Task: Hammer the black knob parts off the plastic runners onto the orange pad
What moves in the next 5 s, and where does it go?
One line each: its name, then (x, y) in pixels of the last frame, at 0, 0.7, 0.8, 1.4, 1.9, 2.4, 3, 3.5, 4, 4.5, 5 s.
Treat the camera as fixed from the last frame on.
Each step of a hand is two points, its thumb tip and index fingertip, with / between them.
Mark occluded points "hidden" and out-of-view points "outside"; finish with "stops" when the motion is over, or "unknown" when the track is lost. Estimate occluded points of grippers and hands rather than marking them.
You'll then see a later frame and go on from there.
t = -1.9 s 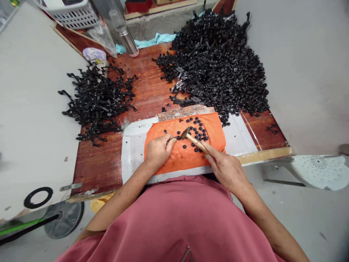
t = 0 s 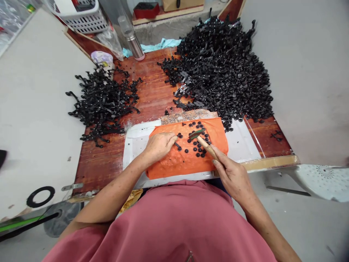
wooden-handled hammer: (206, 146) (204, 143) (204, 144) (203, 144) (199, 139) (195, 140) (216, 133) (220, 136) stops
branched black plastic runner: (176, 143) (176, 143) (176, 143) (176, 144) (176, 143) (177, 144) (174, 142) (174, 140) (176, 142) (175, 142) (172, 137)
right hand: (216, 161)/(210, 146) (216, 158)/(210, 143) (215, 157)/(209, 142) (214, 159)/(208, 144) (211, 153)/(204, 137) (208, 153)/(201, 137) (223, 147)/(220, 133) (225, 149)/(223, 138) stops

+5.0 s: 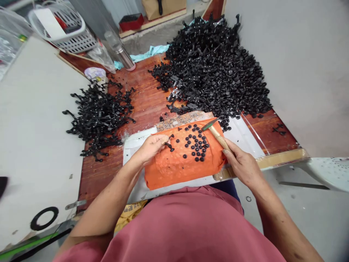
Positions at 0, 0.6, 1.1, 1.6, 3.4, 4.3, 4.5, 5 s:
wooden-handled hammer: (218, 137) (217, 137) (218, 137) (217, 136) (203, 133) (167, 152) (167, 150) (174, 169)
branched black plastic runner: (167, 143) (162, 142) (173, 148) (173, 148) hidden (129, 175) (119, 182) (127, 172)
left hand: (170, 137)/(168, 147) (167, 138)/(163, 148) (171, 142)/(166, 151) (172, 144)/(168, 152) unknown
right hand: (224, 149)/(221, 137) (224, 149)/(221, 137) (225, 150)/(222, 137) (224, 150)/(221, 138) (210, 148)/(205, 137) (173, 148)/(175, 148) (171, 157)/(173, 150) (173, 155)/(175, 154)

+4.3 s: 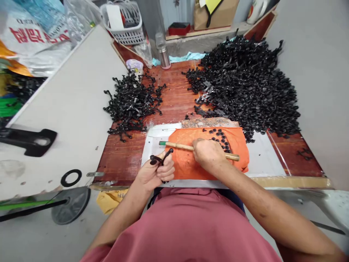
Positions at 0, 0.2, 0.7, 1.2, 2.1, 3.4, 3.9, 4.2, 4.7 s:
wooden-handled hammer: (191, 148) (193, 146) (195, 166) stops
branched black plastic runner: (160, 159) (153, 161) (161, 155) (165, 149) (177, 154) (180, 142) (185, 144) stops
small round black knob: hidden hidden hidden hidden (195, 147) (189, 132) (188, 136) stops
left hand: (170, 151)/(164, 165) (160, 154)/(154, 169) (168, 149)/(166, 161) (173, 143)/(169, 156) (183, 148)/(180, 160) (181, 138)/(176, 145) (185, 139)/(180, 147) (183, 139)/(179, 146) (185, 140)/(182, 147)
right hand: (197, 146)/(197, 147) (194, 153)/(195, 148) (195, 153)/(196, 153) (202, 139)/(198, 141) (195, 148)/(196, 143) (192, 138)/(186, 133) stops

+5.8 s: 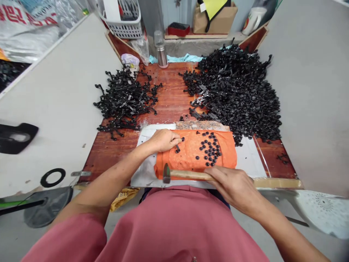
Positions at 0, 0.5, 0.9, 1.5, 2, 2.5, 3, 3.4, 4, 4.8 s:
wooden-handled hammer: (193, 175) (205, 144) (206, 145) (204, 140) (204, 139) (200, 135) (213, 147) (213, 161) (230, 165) (223, 165)
branched black plastic runner: (177, 146) (178, 145) (178, 145) (178, 145) (177, 146) (191, 158) (189, 149) (184, 164) (195, 166) (194, 165)
left hand: (179, 140)/(172, 147) (179, 141)/(173, 148) (179, 141)/(173, 148) (179, 141)/(173, 148) (179, 141)/(173, 149) (192, 154)/(183, 159) (187, 155)/(179, 135) (193, 157)/(191, 150) (200, 155)/(193, 157) (193, 157)/(193, 159)
right hand: (210, 175)/(204, 172) (216, 161)/(210, 145) (214, 158)/(213, 157) (210, 155)/(206, 140) (210, 155)/(205, 140) (200, 150)/(198, 149) (197, 159)/(202, 161) (207, 174)/(203, 171) (227, 179)/(222, 176) (227, 180)/(220, 177)

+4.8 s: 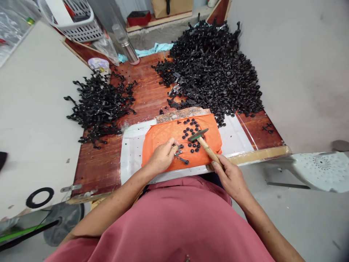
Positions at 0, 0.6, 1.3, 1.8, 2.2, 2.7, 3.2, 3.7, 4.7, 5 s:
wooden-handled hammer: (207, 148) (200, 152) (198, 151) (200, 148) (206, 147) (206, 149) (206, 147) (205, 147) (204, 144) (209, 139)
branched black plastic runner: (179, 155) (179, 155) (178, 155) (179, 155) (177, 152) (178, 154) (179, 143) stops
left hand: (177, 147)/(178, 149) (175, 148)/(177, 151) (176, 148)/(176, 146) (176, 147)/(176, 147) (176, 144)/(174, 145) (176, 147)/(175, 147) (181, 134)/(176, 135) (180, 137)/(178, 136) (180, 139)/(179, 137) (182, 136)/(179, 136)
right hand: (213, 162)/(208, 160) (212, 165)/(205, 151) (213, 163)/(205, 147) (212, 162)/(206, 146) (216, 162)/(211, 148) (215, 163)/(211, 148) (215, 161)/(211, 148) (215, 161)/(211, 147) (216, 158)/(210, 143) (218, 153)/(214, 140)

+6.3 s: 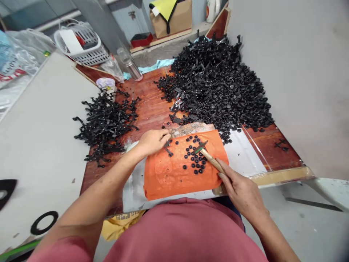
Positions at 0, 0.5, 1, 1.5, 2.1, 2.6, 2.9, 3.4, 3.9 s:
wooden-handled hammer: (212, 161) (212, 160) (211, 159) (211, 159) (211, 160) (211, 160) (211, 160) (211, 161) (216, 155)
left hand: (172, 137)/(168, 142) (173, 147)/(170, 143) (170, 143)/(168, 144) (175, 141)/(171, 143) (175, 143)/(173, 144) (176, 142)/(174, 143) (178, 141)/(173, 143) (175, 144)/(174, 146) (174, 142)/(175, 144)

